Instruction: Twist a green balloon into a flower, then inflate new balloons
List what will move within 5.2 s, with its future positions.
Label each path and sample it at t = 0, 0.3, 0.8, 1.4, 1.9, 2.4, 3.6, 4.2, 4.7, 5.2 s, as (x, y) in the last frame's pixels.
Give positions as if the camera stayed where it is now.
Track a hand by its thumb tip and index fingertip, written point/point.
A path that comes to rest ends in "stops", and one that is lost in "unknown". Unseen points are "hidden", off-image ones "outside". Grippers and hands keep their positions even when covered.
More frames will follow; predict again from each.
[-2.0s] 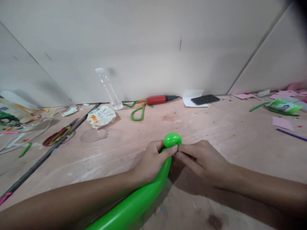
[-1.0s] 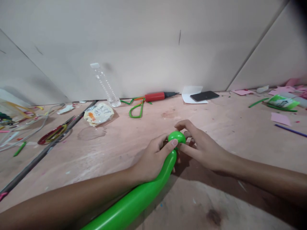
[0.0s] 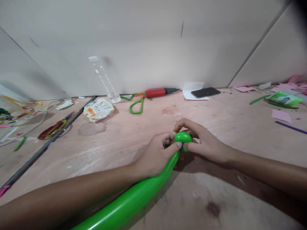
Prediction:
long inflated green balloon: (142, 192) (140, 192) (140, 192) (143, 192) (143, 191) (140, 191) (140, 193) (141, 194) (144, 194) (144, 199)
left hand: (183, 143)/(180, 147) (178, 135)/(178, 142) (178, 134)/(177, 138) (182, 137)/(178, 141) (182, 138)/(181, 147) (175, 140)/(177, 140) (176, 138)/(175, 137) (175, 133)/(172, 138) (176, 141)/(178, 144) (179, 150)/(182, 148)
right hand: (186, 145)/(178, 134) (184, 144)/(179, 138) (181, 140)/(177, 139) (179, 140)/(177, 127) (182, 142)/(179, 132) (178, 143)/(173, 130) (175, 144)/(176, 150) (180, 153)/(182, 161) (181, 140)/(178, 134) (184, 147)/(180, 139)

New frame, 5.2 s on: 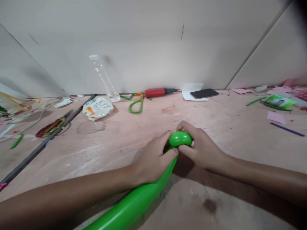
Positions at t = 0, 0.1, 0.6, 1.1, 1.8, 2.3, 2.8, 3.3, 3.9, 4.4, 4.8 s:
long inflated green balloon: (143, 196) (143, 196) (150, 195) (151, 186) (154, 173) (161, 175) (159, 178) (162, 135) (160, 131) (155, 137) (169, 132)
left hand: (178, 148)/(181, 147) (180, 144)/(179, 146) (181, 141)/(181, 153) (185, 137)/(187, 164) (170, 130)/(179, 157) (177, 140)/(176, 156) (182, 147)/(186, 147) (171, 144)/(167, 132) (170, 138)/(170, 130) (176, 143)/(171, 141) (172, 138)/(169, 126)
right hand: (183, 146)/(179, 138) (182, 144)/(179, 139) (183, 142)/(186, 144) (182, 142)/(188, 150) (184, 147)/(171, 128) (182, 155)/(171, 128) (184, 148)/(172, 136) (204, 108)/(195, 106) (189, 137)/(186, 133) (178, 143)/(183, 145) (180, 136)/(186, 133)

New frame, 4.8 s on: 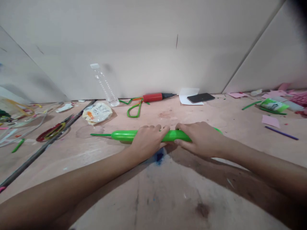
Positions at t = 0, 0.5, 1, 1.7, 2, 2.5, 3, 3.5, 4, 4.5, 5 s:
long inflated green balloon: (166, 136) (160, 139) (163, 137) (163, 136) (162, 137) (159, 136) (162, 138) (164, 139) (163, 138) (163, 140) (164, 141)
left hand: (168, 142)/(166, 130) (165, 144)/(165, 141) (171, 143)/(162, 134) (169, 143)/(164, 133) (169, 144)/(168, 133) (168, 141)/(166, 134) (167, 143)/(164, 137) (168, 146)/(167, 138) (167, 145)/(158, 136) (163, 147)/(160, 139) (163, 146)/(161, 141)
right hand: (176, 140)/(182, 137) (174, 145)/(177, 145) (175, 143)/(184, 138) (176, 142)/(182, 139) (174, 144)/(176, 137) (171, 181)/(161, 179) (172, 143)/(179, 138) (173, 145)/(177, 141) (174, 143)/(180, 139) (174, 145)/(179, 143) (175, 146)/(179, 145)

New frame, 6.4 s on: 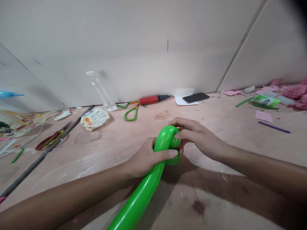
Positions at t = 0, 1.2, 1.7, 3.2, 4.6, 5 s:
long inflated green balloon: (150, 182) (137, 188) (135, 190) (135, 191) (165, 205) (183, 142)
left hand: (180, 154)/(180, 147) (175, 170)/(172, 166) (166, 157)/(164, 157) (161, 161)/(167, 156) (155, 139)/(153, 133) (157, 134)/(153, 132)
right hand: (176, 135)/(169, 134) (178, 154)/(174, 151) (178, 157)/(178, 164) (173, 150)/(171, 152) (152, 225)/(159, 214) (168, 149)/(161, 140)

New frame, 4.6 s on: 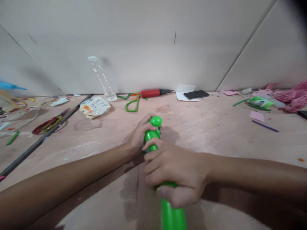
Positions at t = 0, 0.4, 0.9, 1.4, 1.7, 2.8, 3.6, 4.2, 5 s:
long inflated green balloon: (167, 185) (185, 132) (187, 138) (191, 133) (191, 132) (191, 130) (187, 129) (189, 129) (186, 136)
left hand: (158, 129)/(157, 123) (161, 124)/(157, 122) (164, 136)/(165, 127) (159, 123)/(159, 118) (161, 125)/(158, 126) (167, 134)/(165, 126) (165, 132)/(164, 131) (167, 137)/(166, 129) (159, 126)/(159, 126)
right hand: (156, 200)/(161, 193) (170, 139)/(164, 130) (164, 143)/(172, 147) (170, 140)/(164, 133) (172, 137)/(170, 131) (174, 137)/(168, 126) (169, 138)/(167, 125) (171, 140)/(167, 125) (167, 140)/(165, 133)

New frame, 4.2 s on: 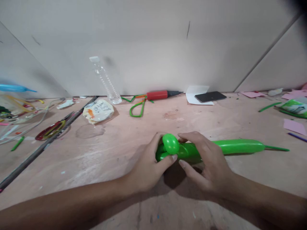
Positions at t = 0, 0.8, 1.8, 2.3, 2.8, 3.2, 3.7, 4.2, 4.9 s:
long inflated green balloon: (207, 149) (203, 157) (198, 146) (189, 149) (181, 145) (182, 152) (181, 146) (182, 146) (193, 133)
left hand: (177, 155)/(176, 144) (167, 141)/(167, 139) (164, 144)/(159, 126) (173, 152)/(187, 132) (169, 141)/(169, 140) (169, 147)/(168, 147) (169, 146)/(169, 143) (170, 145)/(171, 146) (162, 139)/(164, 130)
right hand: (183, 160)/(178, 141) (176, 158)/(174, 148) (184, 148)/(186, 143) (185, 156)/(179, 142) (180, 151)/(186, 148) (178, 156)/(183, 153) (179, 152)/(187, 149) (184, 151)/(187, 154) (199, 139)/(192, 135)

